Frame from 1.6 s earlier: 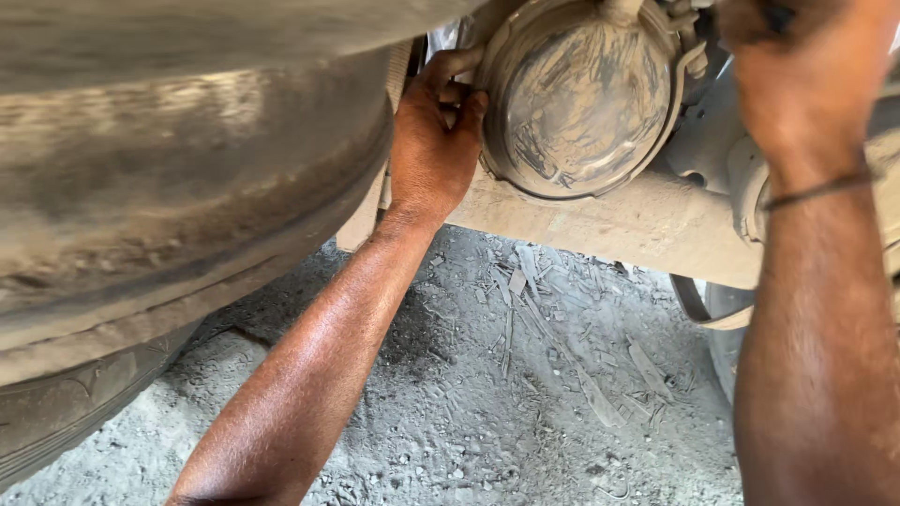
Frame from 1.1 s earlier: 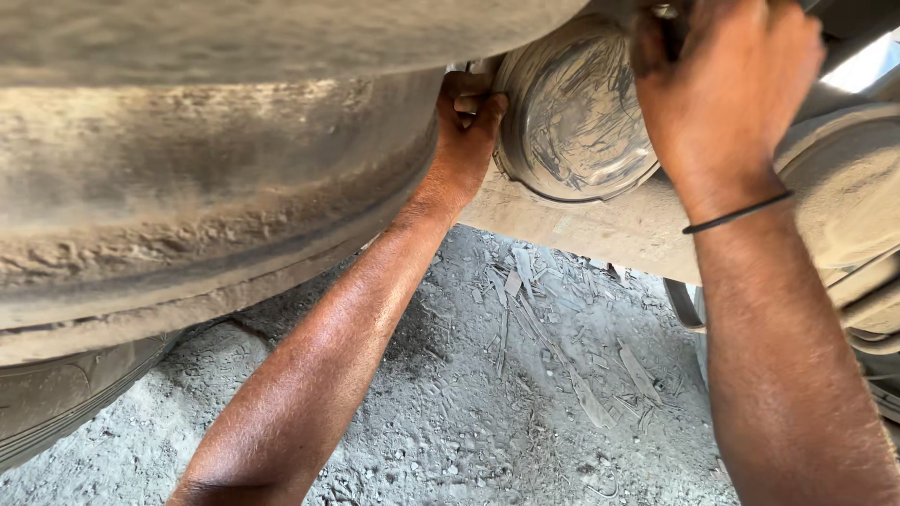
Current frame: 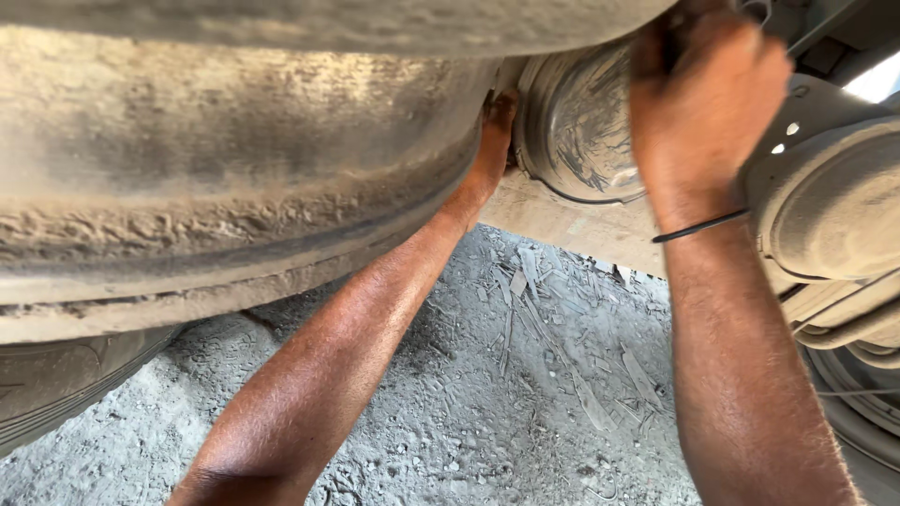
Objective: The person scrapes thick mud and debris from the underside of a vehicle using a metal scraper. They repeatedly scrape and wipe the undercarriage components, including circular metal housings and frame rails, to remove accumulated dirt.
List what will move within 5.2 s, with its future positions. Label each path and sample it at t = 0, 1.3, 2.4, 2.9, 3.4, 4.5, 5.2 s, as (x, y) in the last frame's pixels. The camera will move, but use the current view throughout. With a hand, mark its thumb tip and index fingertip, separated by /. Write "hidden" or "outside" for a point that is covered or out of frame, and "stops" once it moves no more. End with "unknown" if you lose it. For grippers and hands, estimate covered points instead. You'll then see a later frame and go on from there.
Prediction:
flat metal scraper: (675, 39) hidden (732, 152) (677, 192) (646, 231) (829, 250) (834, 257)
left hand: (516, 93)/(509, 119) (488, 87)/(475, 97) (530, 67)/(505, 76) (537, 76)/(502, 105) (529, 79)/(502, 99) (769, 229)/(770, 175) (738, 202)/(725, 149)
right hand: (664, 35)/(664, 35) (500, 113)/(506, 115) (743, 164)/(747, 189) (666, 212)/(673, 200) (645, 248)/(645, 245) (820, 266)/(845, 238) (815, 268)/(864, 236)

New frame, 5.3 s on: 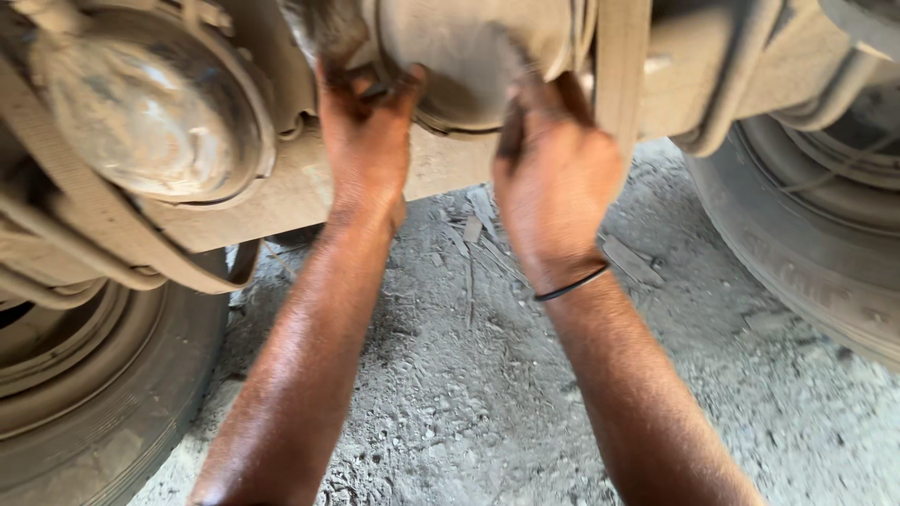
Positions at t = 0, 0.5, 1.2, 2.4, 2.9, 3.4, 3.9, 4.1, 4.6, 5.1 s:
flat metal scraper: (512, 70) (530, 66) (566, 102) (535, 98) (570, 49) (602, 44) (627, 30) (616, 21) (624, 17) (519, 81)
left hand: (419, 70)/(357, 22) (427, 70)/(373, 24) (478, 98)/(383, 35) (478, 106)/(405, 40) (492, 117)/(400, 35) (493, 120)/(395, 33) (495, 122)/(397, 35) (488, 117)/(391, 34) (474, 111)/(397, 32) (465, 110)/(394, 26)
right hand: (527, 92)/(513, 28) (535, 106)/(519, 47) (586, 121)/(577, 74) (550, 104)/(532, 73) (572, 80)/(560, 63) (614, 59)/(601, 41) (634, 42)/(618, 11) (622, 36)/(608, 18) (625, 28)/(612, 13) (548, 88)/(504, 41)

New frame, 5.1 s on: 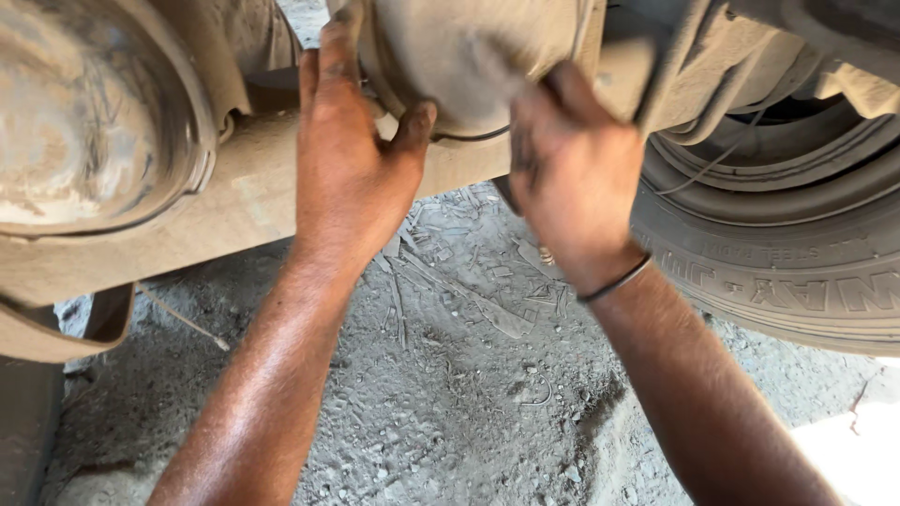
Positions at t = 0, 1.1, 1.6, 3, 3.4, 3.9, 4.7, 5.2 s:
flat metal scraper: (503, 73) (423, 77) (462, 44) outside hidden hidden outside (387, 53)
left hand: (427, 110)/(347, 2) (401, 109)/(334, 4) (405, 101)/(372, 28) (370, 89)/(335, 28) (377, 89)/(330, 24) (371, 84)/(367, 86) (341, 73)/(323, 62) (345, 71)/(327, 52)
right hand: (529, 84)/(494, 24) (477, 102)/(429, 47) (490, 75)/(453, 67) (479, 3)/(463, 1) outside outside (425, 21)/(411, 29) (422, 60)/(374, 69)

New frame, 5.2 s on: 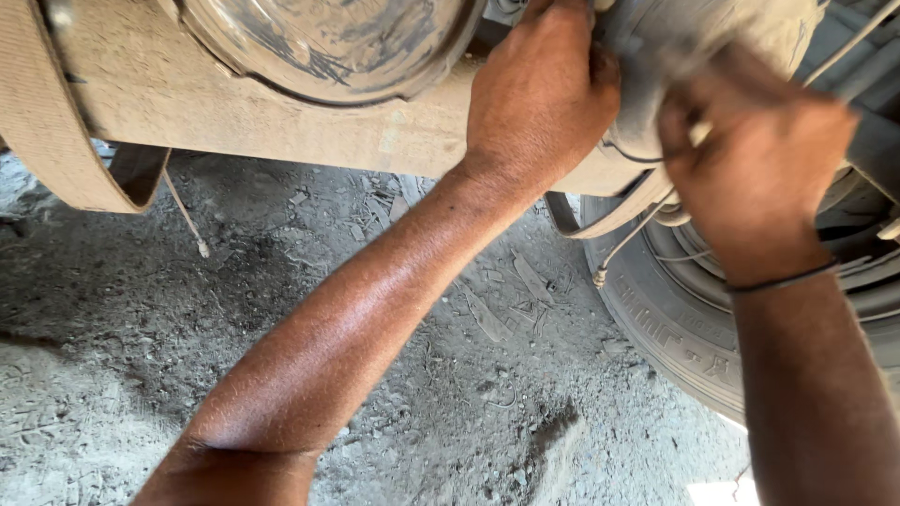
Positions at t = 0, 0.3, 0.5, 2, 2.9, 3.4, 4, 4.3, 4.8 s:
flat metal scraper: (672, 63) (630, 142) (651, 129) (680, 124) (711, 157) (678, 175) (786, 137) (785, 126) (742, 157)
left hand: (596, 53)/(583, 27) (597, 62)/(591, 35) (600, 62)/(599, 30) (613, 74)/(604, 58) (644, 116)/(642, 3) (652, 117)/(698, 16) (648, 121)/(693, 10) (640, 125)/(679, 25) (639, 131)/(681, 23)
right hand: (695, 85)/(654, 70) (646, 161)/(630, 115) (656, 137)/(635, 103) (677, 153)/(683, 121) (695, 173)/(722, 147) (701, 179)/(723, 148) (763, 149)/(774, 125) (766, 145)/(769, 125) (721, 167)/(741, 135)

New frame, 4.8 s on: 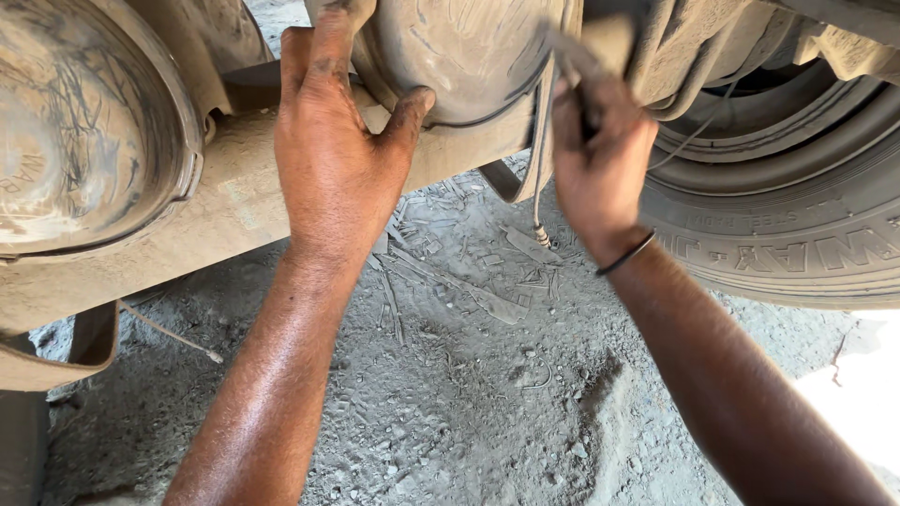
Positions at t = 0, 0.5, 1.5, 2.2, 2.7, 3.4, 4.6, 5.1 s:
flat metal scraper: (565, 67) (441, 63) (504, 84) (480, 50) (478, 56) (468, 41) outside (392, 14)
left hand: (428, 104)/(354, 0) (420, 97)/(350, 5) (428, 94)/(351, 7) (437, 96)/outside (439, 106)/(363, 10) (437, 114)/(370, 9) (383, 99)/(326, 34) (380, 109)/(333, 46)
right hand: (554, 86)/(546, 48) (504, 122)/(464, 70) (526, 107)/(499, 57) (520, 99)/(483, 43) (513, 72)/(475, 7) (500, 56)/(473, 0) outside (437, 8)/(408, 2)

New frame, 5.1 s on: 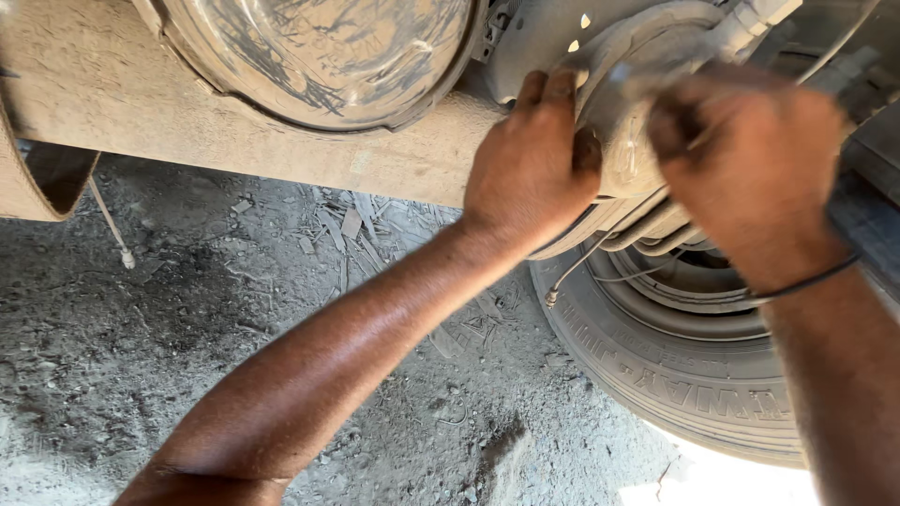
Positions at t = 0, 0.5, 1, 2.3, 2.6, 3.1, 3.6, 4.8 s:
flat metal scraper: (647, 84) (641, 70) (634, 54) hidden (598, 84) (597, 145) (586, 158) (587, 81)
left hand: (578, 136)/(566, 70) (566, 155)/(552, 124) (535, 137)/(538, 141) (529, 107)/(542, 82) (522, 114)/(542, 95) (528, 122)/(554, 121) (536, 116)/(545, 122) (538, 150)/(552, 153)
right hand: (684, 102)/(669, 86) (728, 33)/(704, 29) (621, 76)/(624, 78) (650, 79)/(659, 91) (622, 114)/(607, 104) (599, 141)/(587, 141) (592, 182)/(593, 155) (600, 98)/(591, 90)

